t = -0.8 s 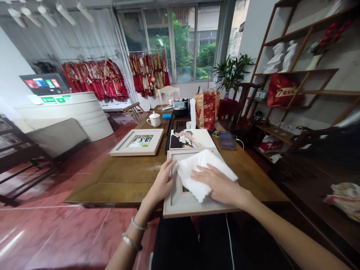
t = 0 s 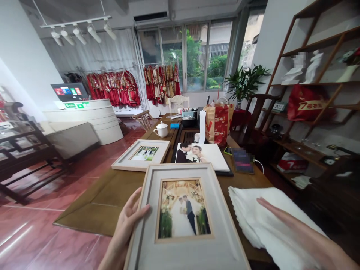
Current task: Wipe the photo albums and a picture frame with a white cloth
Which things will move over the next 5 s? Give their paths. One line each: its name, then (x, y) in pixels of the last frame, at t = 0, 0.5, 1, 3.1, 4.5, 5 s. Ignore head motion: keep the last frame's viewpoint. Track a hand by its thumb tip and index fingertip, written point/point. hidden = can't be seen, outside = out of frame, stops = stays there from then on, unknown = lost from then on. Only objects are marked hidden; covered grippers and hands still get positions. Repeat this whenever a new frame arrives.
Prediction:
light wooden frame with golden indoor wedding photo: (184, 208) (188, 193) (192, 179) hidden (150, 150) (150, 150)
light wooden frame with green garden wedding photo: (145, 154) (145, 154) (143, 154) (152, 179) (200, 212) (201, 211)
white cloth: (273, 224) (272, 207) (272, 207) (280, 222) (269, 223) (277, 222)
left hand: (151, 203)/(143, 186) (141, 162)/(142, 160) (125, 154)/(121, 158) (122, 178)/(120, 179) (165, 217)/(161, 221) (170, 205)/(172, 187)

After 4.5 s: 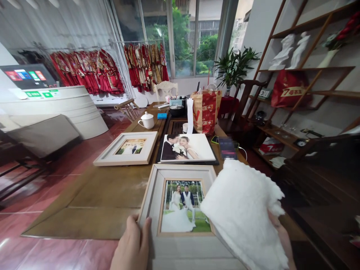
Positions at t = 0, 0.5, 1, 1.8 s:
white cloth: (246, 212) (253, 211) (227, 170) (215, 242)
left hand: (145, 218)/(142, 221) (150, 206)/(152, 187) (151, 212)/(160, 198) (153, 211)/(166, 199)
right hand: (263, 206)/(243, 214) (270, 203)/(254, 203) (235, 188)/(230, 168) (225, 259)/(207, 254)

